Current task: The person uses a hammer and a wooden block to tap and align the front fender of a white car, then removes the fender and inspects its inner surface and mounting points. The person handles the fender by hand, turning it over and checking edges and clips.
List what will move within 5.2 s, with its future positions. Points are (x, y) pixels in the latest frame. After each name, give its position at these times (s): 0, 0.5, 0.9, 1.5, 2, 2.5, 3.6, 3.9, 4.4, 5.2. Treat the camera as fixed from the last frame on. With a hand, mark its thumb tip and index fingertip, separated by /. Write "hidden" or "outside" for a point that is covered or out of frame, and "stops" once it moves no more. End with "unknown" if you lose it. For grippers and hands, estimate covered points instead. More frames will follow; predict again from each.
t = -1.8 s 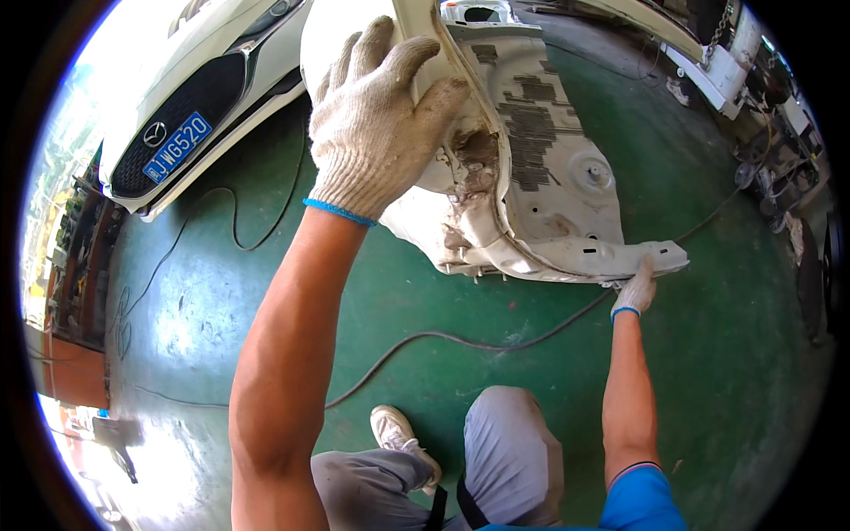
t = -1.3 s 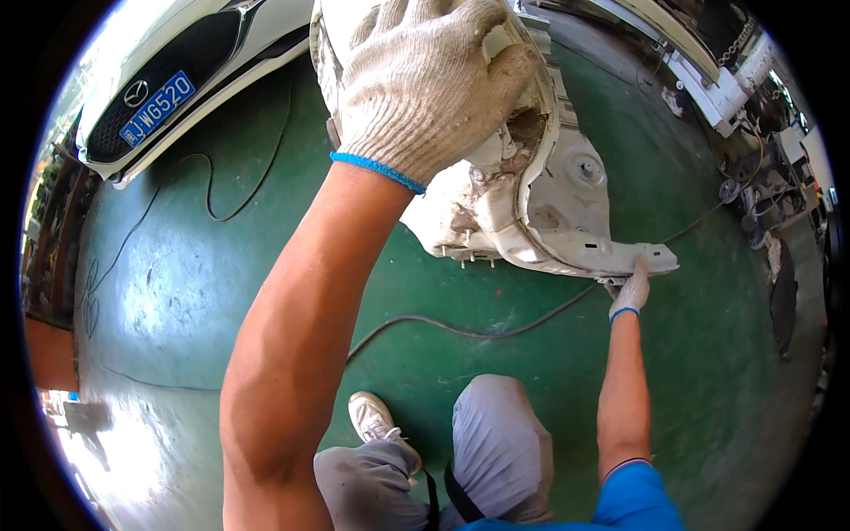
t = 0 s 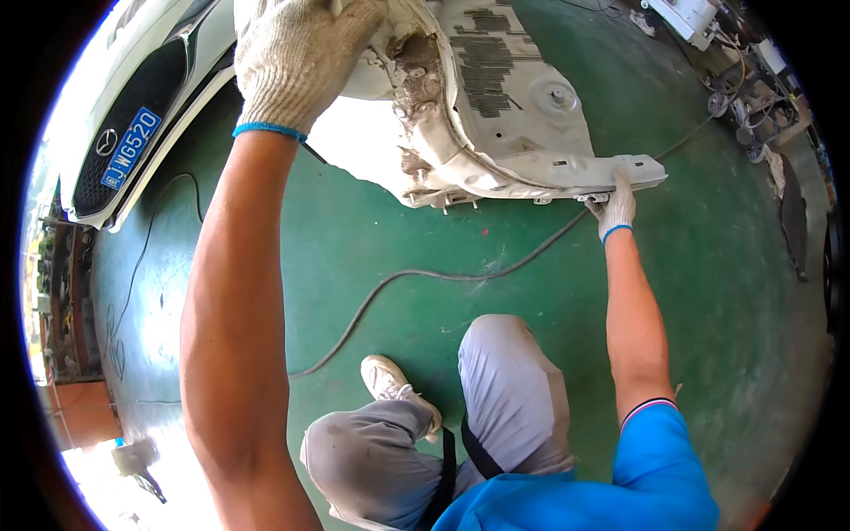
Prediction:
white car body panel section: (425, 80) (423, 81) (442, 83) (482, 54) (468, 37) (467, 40) (459, 28) (462, 29) (452, 25) (448, 26)
left hand: (372, 6)/outside (355, 9)/outside (369, 9)/outside (410, 365)/(401, 351) (398, 361)/(400, 352) (401, 363)/(401, 357) stops
right hand: (621, 165)/(607, 175) (618, 164)/(606, 173) (623, 164)/(610, 172) (633, 160)/(623, 165) (631, 159)/(623, 162) (634, 160)/(625, 166) stops

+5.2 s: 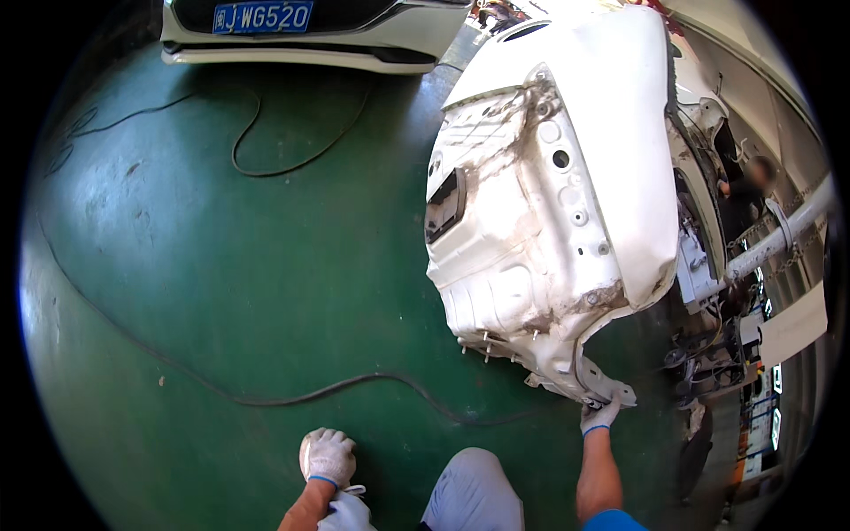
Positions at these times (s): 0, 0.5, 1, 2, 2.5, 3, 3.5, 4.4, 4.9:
white car body panel section: (564, 212) (557, 220) (541, 213) (534, 214) (540, 213) (539, 204) (536, 184) (572, 175) (584, 173)
left hand: (348, 453)/(351, 451) (346, 455)/(348, 450) (347, 455)/(348, 450) (347, 453)/(349, 450) (348, 455)/(349, 450) (348, 455)/(348, 449) (423, 377)/(407, 342) (553, 60)/(539, 60) (618, 122)/(575, 76)
right hand: (618, 388)/(604, 388) (613, 390)/(597, 389) (612, 394)/(594, 395) (611, 391)/(592, 392) (612, 390)/(594, 391) (611, 391)/(593, 391) (604, 392)/(587, 391) (592, 404)/(583, 401) (585, 401)/(576, 400)

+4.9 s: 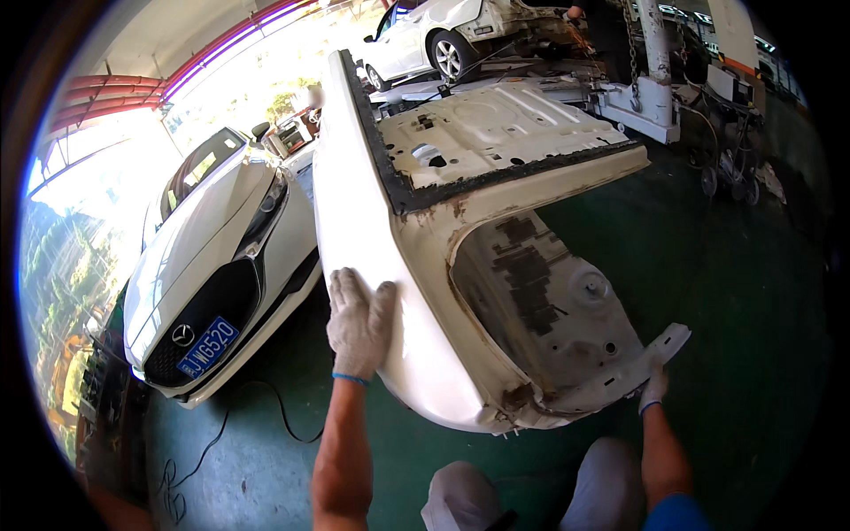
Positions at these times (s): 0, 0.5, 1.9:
white car body panel section: (445, 272) (446, 282) (525, 325)
left hand: (382, 289)/(338, 277) (412, 281)/(357, 250) (402, 291)/(405, 284)
right hand: (651, 360)/(648, 358) (647, 361)/(647, 361) (648, 393)/(656, 379)

